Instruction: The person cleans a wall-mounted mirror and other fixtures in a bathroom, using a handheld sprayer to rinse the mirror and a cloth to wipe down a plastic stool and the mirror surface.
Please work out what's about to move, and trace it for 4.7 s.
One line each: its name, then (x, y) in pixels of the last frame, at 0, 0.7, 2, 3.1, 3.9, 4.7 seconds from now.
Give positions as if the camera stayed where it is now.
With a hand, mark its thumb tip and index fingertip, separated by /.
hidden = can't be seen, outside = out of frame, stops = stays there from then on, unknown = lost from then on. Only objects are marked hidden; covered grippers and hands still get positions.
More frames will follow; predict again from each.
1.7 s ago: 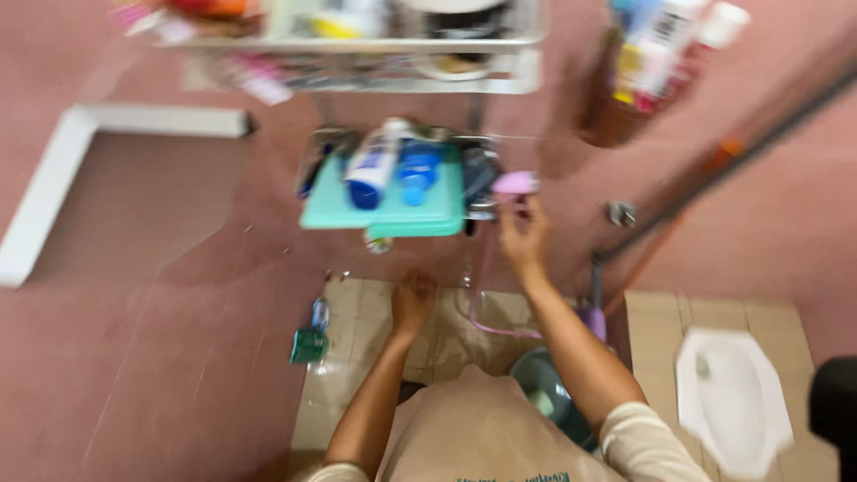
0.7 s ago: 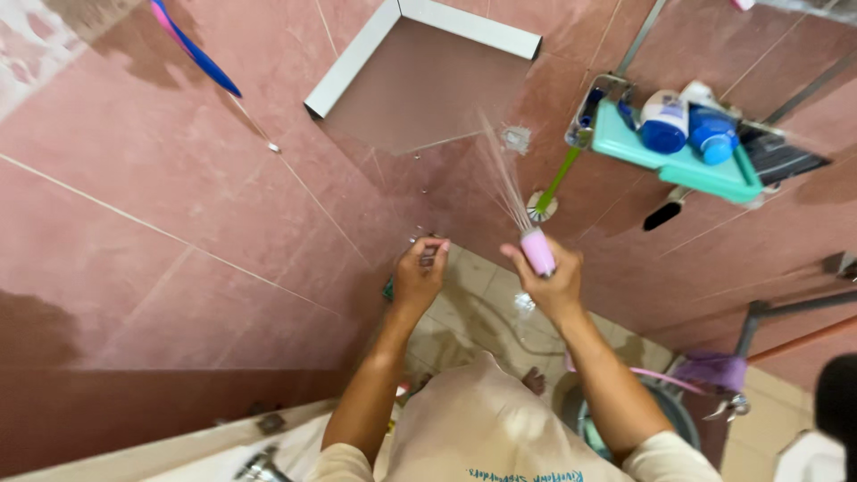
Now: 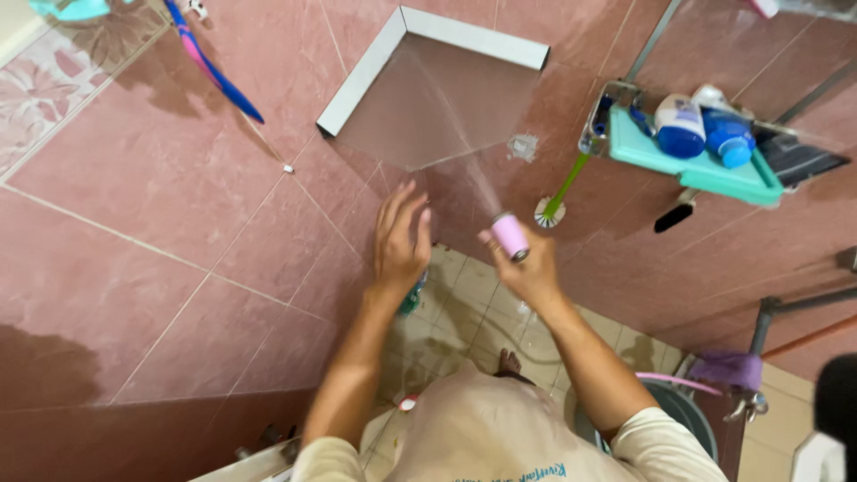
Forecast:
pink handheld sprayer: (510, 237) (577, 194) (412, 194) (464, 122) (606, 113) (602, 148)
left hand: (424, 216)/(421, 198) (494, 70)/(464, 48) (341, 143)/(323, 120) (339, 130)/(317, 110) (441, 136)/(420, 110) (440, 132)/(419, 107)
right hand: (483, 243)/(488, 239) (555, 195)/(563, 196) (393, 203)/(404, 190) (434, 120)/(453, 117) (569, 105)/(589, 109) (570, 146)/(584, 154)

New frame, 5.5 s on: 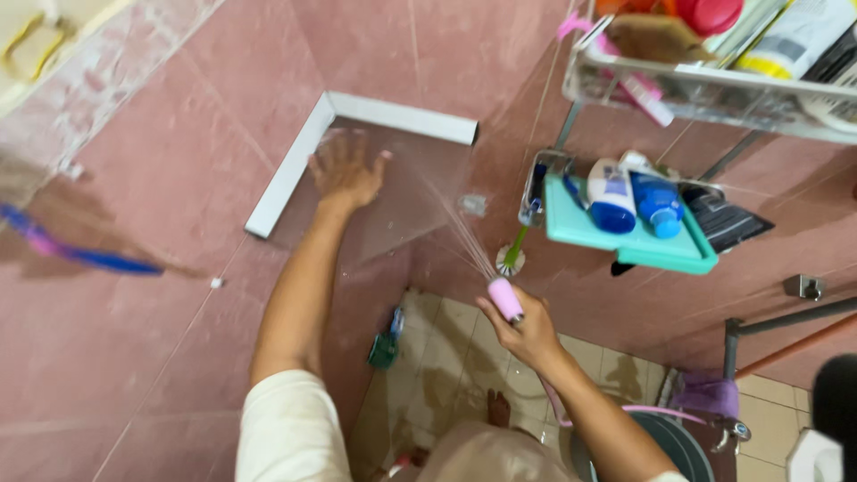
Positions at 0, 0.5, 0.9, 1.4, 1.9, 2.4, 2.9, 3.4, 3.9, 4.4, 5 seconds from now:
pink handheld sprayer: (505, 300) (504, 279) (385, 269) (319, 289) (381, 258) (486, 216) (524, 264) (514, 286) (440, 295) (478, 287) (507, 279)
left hand: (399, 157)/(378, 130) (392, 146)/(359, 119) (301, 211)/(271, 183) (240, 270)/(192, 227) (304, 253)/(259, 221) (336, 251)/(301, 227) (360, 185)/(328, 161) (438, 138)/(400, 103) (335, 215)/(298, 184) (374, 217)/(366, 184) (422, 170)/(406, 139)
right hand: (480, 301)/(490, 302) (481, 281)/(488, 277) (365, 281)/(373, 269) (279, 304)/(301, 296) (341, 263)/(361, 257) (446, 210)/(466, 215) (495, 258)/(503, 255) (487, 286)/(496, 281) (422, 308)/(422, 300) (457, 289)/(468, 288) (481, 278)/(489, 276)

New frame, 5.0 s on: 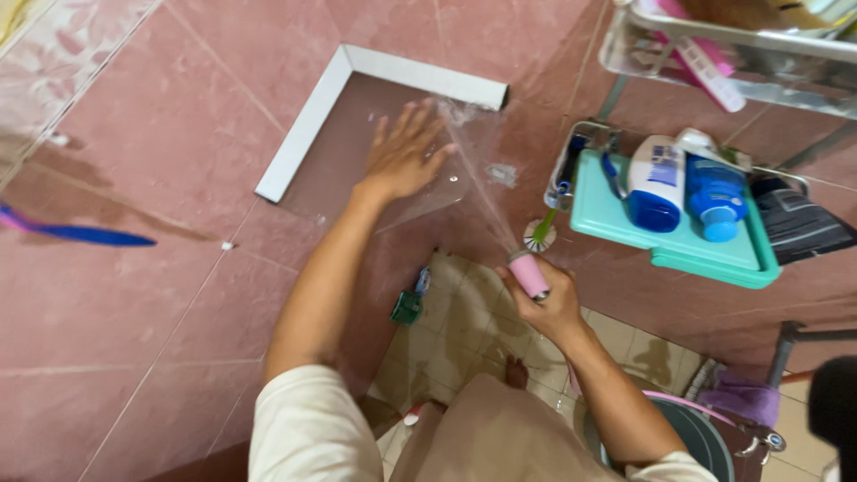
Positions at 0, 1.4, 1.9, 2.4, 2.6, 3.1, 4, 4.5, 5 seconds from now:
pink handheld sprayer: (529, 276) (465, 267) (461, 269) (408, 290) (390, 294) (366, 292) (446, 282) (487, 244) (402, 250)
left hand: (449, 147)/(434, 109) (296, 220)/(327, 204) (305, 219)/(323, 206) (258, 213)/(290, 188) (255, 205)/(291, 176) (258, 230)/(272, 208) (332, 219)/(349, 206) (339, 241)/(303, 217) (346, 254)/(327, 217)
right hand: (501, 272)/(510, 270) (464, 270)/(468, 259) (469, 259)/(471, 258) (408, 295)/(414, 284) (397, 297)/(398, 288) (381, 299)/(377, 287) (447, 294)/(452, 281) (487, 253)/(492, 243) (417, 252)/(416, 244)

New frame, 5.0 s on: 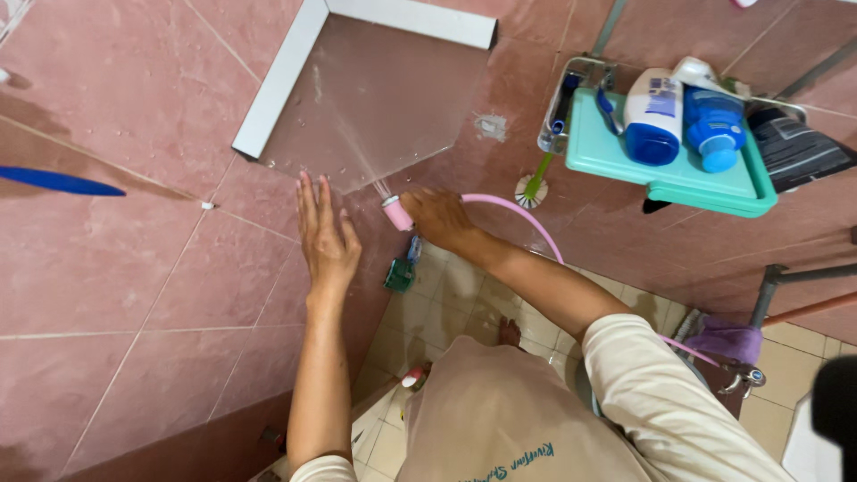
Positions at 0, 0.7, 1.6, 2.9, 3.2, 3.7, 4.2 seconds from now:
pink handheld sprayer: (398, 213) (434, 182) (480, 262) (721, 339) outside outside outside
left hand: (341, 216)/(320, 176) (340, 224)/(320, 177) (360, 247)/(356, 242) (645, 323)/(653, 310) (746, 318)/(743, 298) (758, 310)/(760, 287) (733, 306)/(731, 287)
right hand: (414, 215)/(412, 206) (441, 188)/(442, 182) (463, 278)/(472, 259) (726, 351)/(752, 314) outside outside outside

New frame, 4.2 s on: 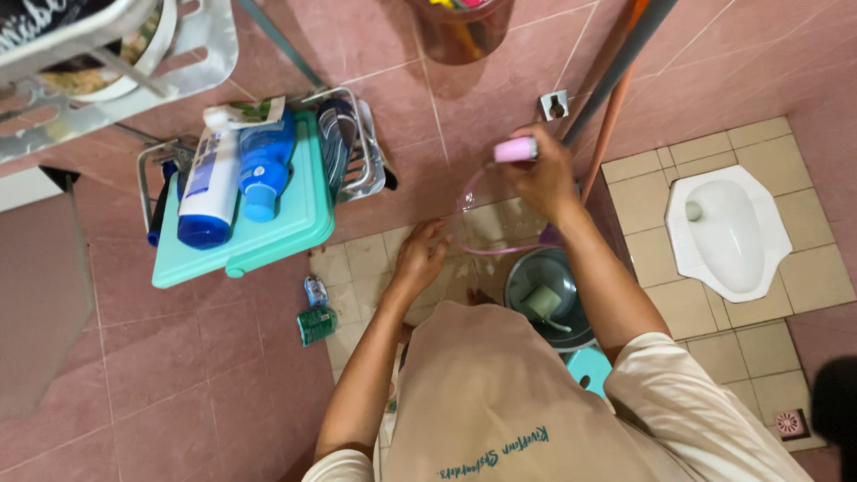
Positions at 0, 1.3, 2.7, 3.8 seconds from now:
pink handheld sprayer: (516, 151) (557, 332) (528, 335) (589, 352)
left hand: (449, 238)/(444, 220) (487, 360)/(484, 346) (434, 343)/(432, 335) (463, 346)/(459, 305)
right hand: (496, 159)/(512, 139) (570, 340)/(574, 330) (524, 337)/(534, 321) (646, 407)/(695, 400)

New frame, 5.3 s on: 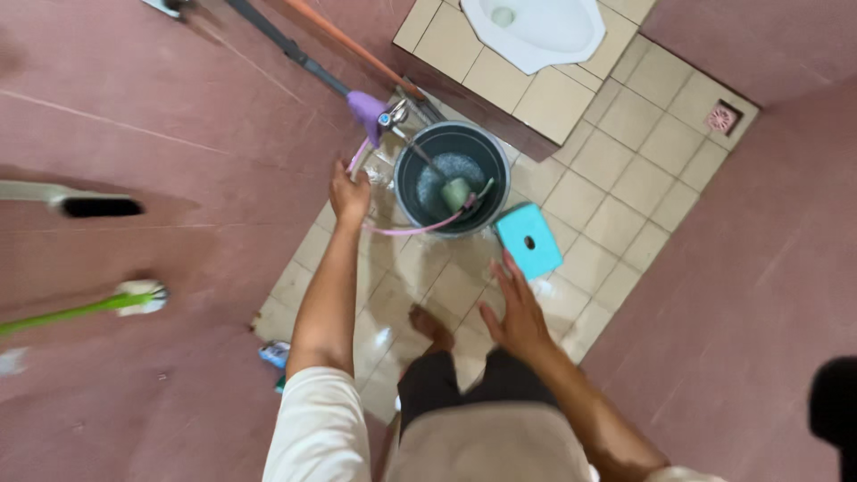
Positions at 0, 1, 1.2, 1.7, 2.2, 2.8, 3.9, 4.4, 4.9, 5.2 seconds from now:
purple cloth: (366, 112) (425, 259) (505, 311) (497, 242) (503, 232) (509, 234) (519, 232) (518, 239) (542, 273) (528, 269)
turquoise plastic stool: (528, 241) (528, 241) (528, 241) (528, 241) (528, 241) (528, 241) (528, 241) (528, 241) (525, 220) (523, 229)
left hand: (363, 172)/(345, 157) (454, 304)/(451, 290) (514, 331)/(508, 313) (486, 266)/(483, 256) (487, 276)/(488, 264) (477, 251)/(462, 228) (467, 253)/(461, 229) (465, 253)/(454, 234) (460, 258)/(450, 235) (466, 263)/(455, 243)
right hand: (481, 308)/(496, 265) (481, 307)/(481, 279) (513, 320)/(507, 305) (509, 265)/(513, 253) (489, 280)/(490, 253) (487, 273)/(483, 252) (488, 265)/(495, 245) (495, 266)/(508, 245) (537, 294)/(536, 288) (528, 296)/(528, 290)

